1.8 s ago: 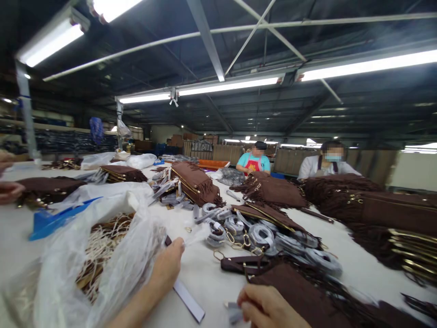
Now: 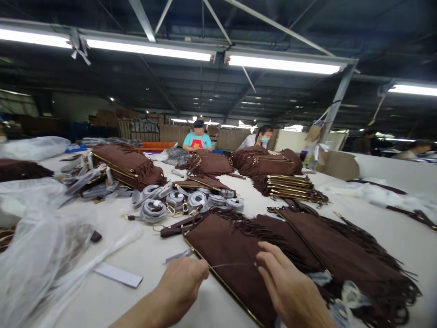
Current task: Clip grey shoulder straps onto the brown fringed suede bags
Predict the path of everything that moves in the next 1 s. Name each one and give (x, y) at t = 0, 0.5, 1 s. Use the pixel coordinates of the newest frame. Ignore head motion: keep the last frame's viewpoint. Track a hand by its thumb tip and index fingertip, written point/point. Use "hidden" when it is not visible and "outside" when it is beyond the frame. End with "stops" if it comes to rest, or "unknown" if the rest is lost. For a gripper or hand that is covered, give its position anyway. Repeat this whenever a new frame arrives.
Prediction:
brown fringed suede bag: (229, 260) (235, 251) (243, 260)
thin clear plastic fastener: (230, 265) (260, 277) (303, 294)
left hand: (201, 273)/(206, 282) (241, 284)/(242, 288) (221, 252)/(220, 258)
right hand: (264, 266)/(254, 263) (266, 283)/(258, 289) outside

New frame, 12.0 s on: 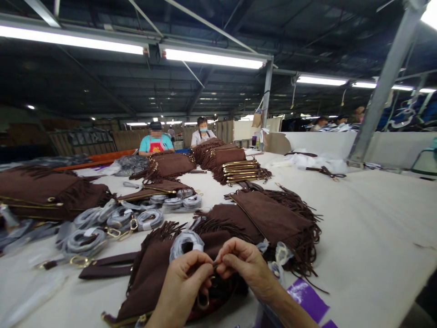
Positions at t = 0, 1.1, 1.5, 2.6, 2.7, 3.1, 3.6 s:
brown fringed suede bag: (171, 273) (171, 273) (171, 273) (148, 297) (140, 302) (141, 313) (148, 309)
coiled grey shoulder strap: (186, 247) (185, 249) (185, 250) (171, 285) (169, 323) (190, 285) hidden
left hand: (213, 267)/(213, 272) (212, 263)/(211, 275) (211, 265)/(211, 277) (164, 272)/(166, 281) (164, 264)/(168, 274) (166, 270)/(164, 288) (168, 285)/(171, 297)
right hand: (221, 257)/(221, 259) (214, 259)/(215, 261) (213, 262)/(214, 267) (198, 281)/(199, 260) (212, 301)/(198, 294) (222, 276)/(204, 266) (194, 293)/(181, 286)

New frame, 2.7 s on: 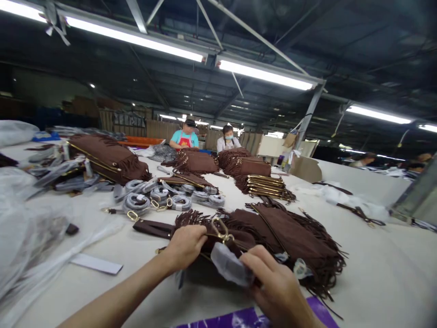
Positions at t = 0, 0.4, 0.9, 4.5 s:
brown fringed suede bag: (208, 246) (214, 250) (214, 252) (184, 256)
coiled grey shoulder strap: (230, 264) (232, 253) hidden hidden
left hand: (204, 235)/(204, 244) (210, 238)/(208, 250) (214, 248)/(215, 257) (119, 204)/(110, 214)
right hand: (245, 271)/(235, 262) (249, 261)/(234, 248) (219, 267)/(208, 258) unknown

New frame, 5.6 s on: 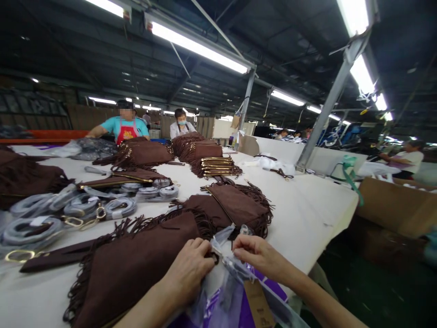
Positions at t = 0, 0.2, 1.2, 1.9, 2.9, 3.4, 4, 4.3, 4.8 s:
brown fringed suede bag: (140, 269) (136, 270) (112, 271) stops
brown paper hang tag with string: (258, 303) (259, 304) hidden hidden outside outside outside outside (198, 310)
left hand: (209, 271)/(212, 277) (199, 273)/(204, 282) (192, 300)/(177, 299) (187, 295)/(182, 294) (185, 296)/(175, 303) (185, 296)/(175, 303) (186, 302)/(180, 301) (171, 289)/(176, 301) (165, 254)/(165, 265)
right hand: (235, 253)/(239, 260) (233, 261)/(232, 266) outside outside (198, 283)/(195, 295) (195, 283)/(194, 296) (192, 285)/(186, 296) (191, 286)/(185, 296) (185, 274)/(181, 279)

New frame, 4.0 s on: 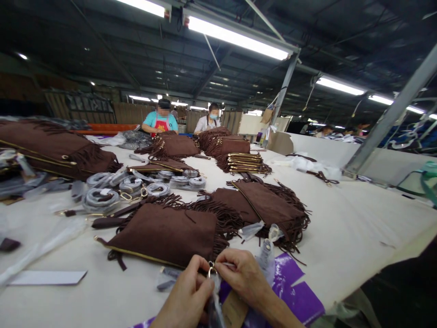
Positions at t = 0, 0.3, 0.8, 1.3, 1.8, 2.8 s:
brown paper hang tag with string: (234, 310) (234, 308) (228, 286) (226, 284) (228, 281) (224, 268)
left hand: (216, 277)/(210, 275) (203, 264)/(206, 274) (199, 233)/(199, 242) (206, 244)/(206, 244) (203, 247)/(204, 255) (212, 250)/(210, 247)
right hand: (221, 265)/(215, 273) (219, 266)/(214, 273) (215, 254)/(211, 257) (209, 247)/(210, 256) (212, 243)/(216, 253) (213, 246)/(209, 252)

